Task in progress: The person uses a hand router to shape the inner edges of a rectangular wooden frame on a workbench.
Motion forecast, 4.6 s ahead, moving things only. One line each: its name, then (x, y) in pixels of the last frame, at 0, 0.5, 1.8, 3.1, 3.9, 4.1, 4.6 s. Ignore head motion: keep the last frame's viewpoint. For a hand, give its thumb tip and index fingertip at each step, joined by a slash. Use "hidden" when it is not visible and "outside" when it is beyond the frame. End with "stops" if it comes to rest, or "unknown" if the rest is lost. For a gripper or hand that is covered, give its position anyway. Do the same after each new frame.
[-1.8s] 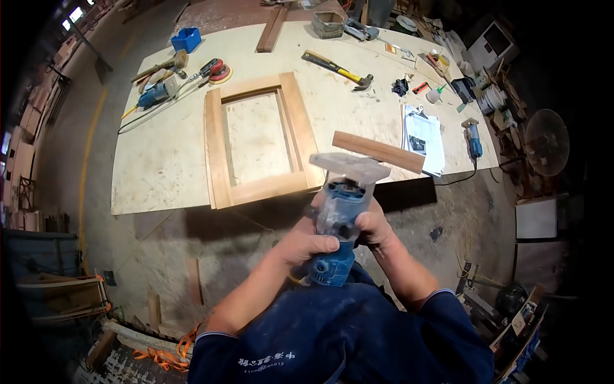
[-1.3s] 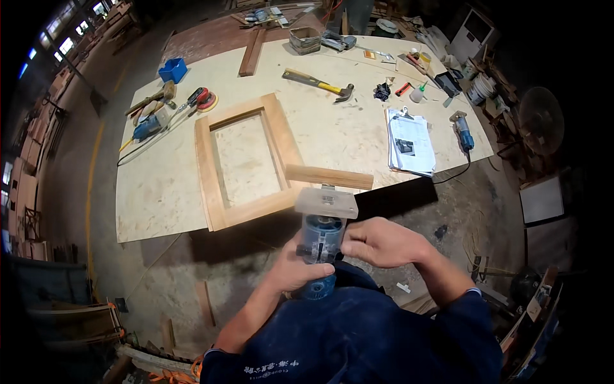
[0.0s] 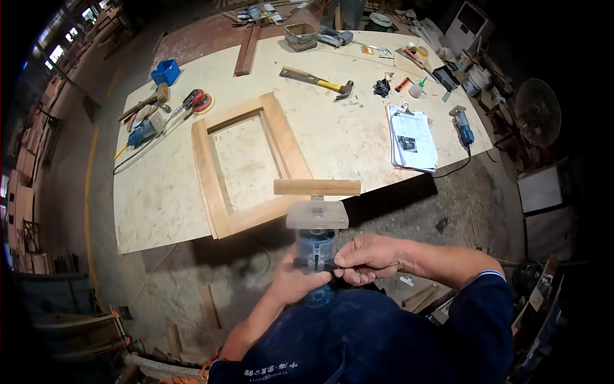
blue hand router with clear base and wooden guide: (316, 250) (313, 214) (302, 170) (309, 181) (313, 178) stops
claw hammer with yellow and black handle: (323, 84) (323, 84) (322, 101) (307, 91) stops
left hand: (330, 275)/(325, 248) (330, 236)/(323, 214) (326, 177)/(317, 176) (330, 191)/(312, 174) (332, 189)/(315, 172) stops
right hand: (333, 259)/(338, 277) (336, 230)/(345, 228) (331, 96)/(332, 103) (320, 92)/(307, 95) (322, 95)/(307, 96) (323, 89)/(310, 91) (325, 92)/(312, 94)

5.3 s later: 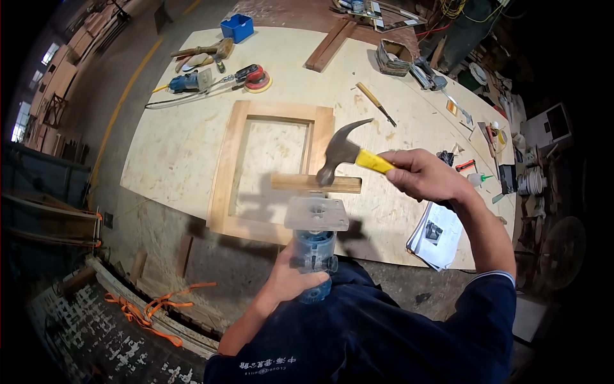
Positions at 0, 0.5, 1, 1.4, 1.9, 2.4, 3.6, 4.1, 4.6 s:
blue hand router with clear base and wooden guide: (315, 252) (306, 241) (316, 238) (319, 234) (317, 234) (284, 243) (312, 283) (343, 286) (332, 278)
claw hammer with yellow and black handle: (377, 164) (397, 195) (392, 198) stops
left hand: (326, 275)/(323, 245) (321, 261)/(315, 240) (332, 258)/(326, 237) (335, 255)/(328, 228) (301, 241)/(319, 212) (269, 248)/(289, 224) (281, 267)/(333, 294) (318, 292)/(328, 280) (340, 317)/(353, 293)
right hand: (388, 175)/(375, 168) (392, 188)/(391, 195) (364, 218)/(363, 218) (341, 246)/(344, 244) (335, 237)/(340, 247) (304, 242)/(309, 260) (308, 250)/(315, 243) (326, 269)/(332, 254) (340, 282)/(348, 269)

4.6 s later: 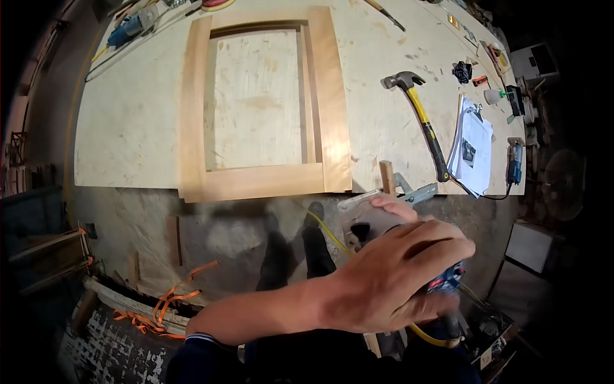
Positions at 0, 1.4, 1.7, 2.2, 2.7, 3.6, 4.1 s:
blue hand router with clear base and wooden guide: (393, 230) (362, 213) (362, 208) (363, 204) (363, 208) (361, 201) (364, 208)
left hand: (448, 293)/(470, 250) (293, 190)/(301, 172) (297, 190)/(299, 172) (297, 183)/(297, 175) (293, 190)/(298, 171) (299, 184)/(300, 171) (299, 185)/(299, 175)
right hand: (392, 231)/(395, 210) (320, 232)/(348, 181) (325, 230)/(350, 178) (327, 223)/(353, 175) (327, 229)/(349, 177) (331, 213)/(351, 177) (336, 217)/(354, 180)

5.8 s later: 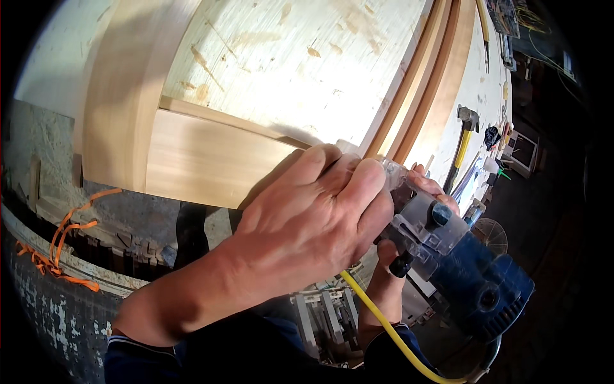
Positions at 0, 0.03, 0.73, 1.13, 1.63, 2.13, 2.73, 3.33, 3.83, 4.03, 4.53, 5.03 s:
blue hand router with clear base and wooden guide: (454, 252) (454, 251) (465, 239) (466, 232) (476, 234) (534, 241) (563, 136) (529, 50) (520, 34) (521, 30) (518, 29) (517, 27)
left hand: (352, 211)/(361, 194) (352, 212)/(359, 197) (348, 216)/(355, 205) (347, 209)/(351, 202) (357, 213)/(356, 194) (329, 218)/(337, 187) (375, 337)/(361, 330) (441, 5)/outside (452, 15)/outside (449, 15)/outside outside outside
right hand: (390, 242)/(436, 201) (391, 242)/(437, 200) (390, 224)/(443, 185) (390, 225)/(446, 180) (398, 234)/(460, 183) (498, 234)/(531, 190) (534, 103)/(544, 93) (483, 16)/(503, 15) (472, 9)/(493, 10) (479, 6)/(491, 9) (471, 7)/(490, 9) (469, 5)/(489, 8)

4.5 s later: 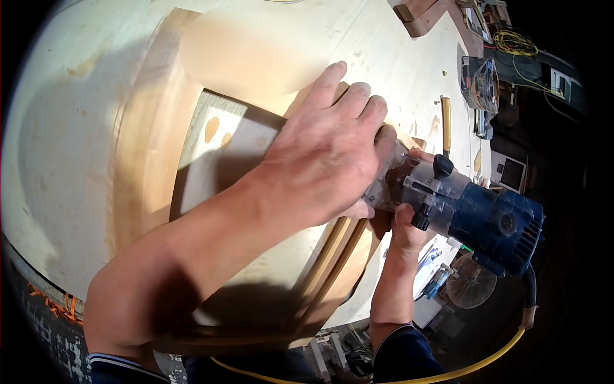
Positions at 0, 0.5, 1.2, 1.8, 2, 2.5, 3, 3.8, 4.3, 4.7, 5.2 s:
blue hand router with clear base and wooden guide: (460, 207) (459, 205) (462, 203) (466, 194) (467, 190) (470, 178) (470, 175) (468, 167) (468, 164) (466, 158) (465, 156)
left hand: (362, 179)/(367, 134) (370, 145)/(369, 139) (368, 143)/(365, 140) (369, 141)/(360, 133) (373, 146)/(364, 134) (363, 171)/(374, 123) (369, 169)/(378, 121) (365, 163)/(383, 115) (367, 162)/(381, 114) (373, 149)/(374, 121) (369, 153)/(378, 112)
right hand: (394, 200)/(439, 162) (392, 199)/(438, 160) (393, 197)/(437, 159) (394, 188)/(443, 148) (393, 186)/(444, 146) (413, 175)/(436, 130) (401, 171)/(444, 132) (407, 165)/(439, 125) (407, 161)/(438, 124) (409, 154)/(438, 120) (406, 152)/(435, 117)

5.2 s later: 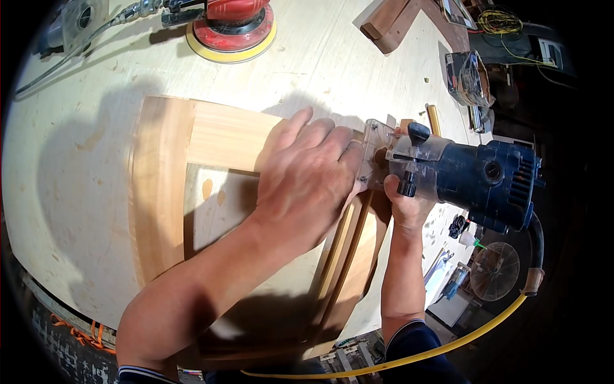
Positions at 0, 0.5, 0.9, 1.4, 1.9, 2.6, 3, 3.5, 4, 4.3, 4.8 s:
blue hand router with clear base and wooden guide: (445, 170) (446, 167) (443, 162) (442, 148) (470, 331) (439, 372) (440, 379) (411, 375) (364, 371) (350, 374) (348, 377)
rectangular light wooden frame: (259, 238) (259, 238) (259, 238) (259, 238) (240, 242) (249, 220) (220, 196) (244, 219) (255, 253) (256, 264) (249, 272)
left hand: (351, 184)/(354, 144) (354, 182)/(354, 145) (354, 178)/(352, 146) (343, 164)/(344, 142) (339, 261)/(358, 258) unknown
right hand: (383, 179)/(414, 135) (384, 176)/(416, 132) (382, 168)/(415, 129) (388, 159)/(413, 128) (441, 334)/(474, 296) (415, 377)/(444, 349) (414, 383)/(446, 357) (376, 378)/(413, 350) (326, 373)/(363, 352) (313, 377)/(346, 354) (315, 371)/(349, 351)

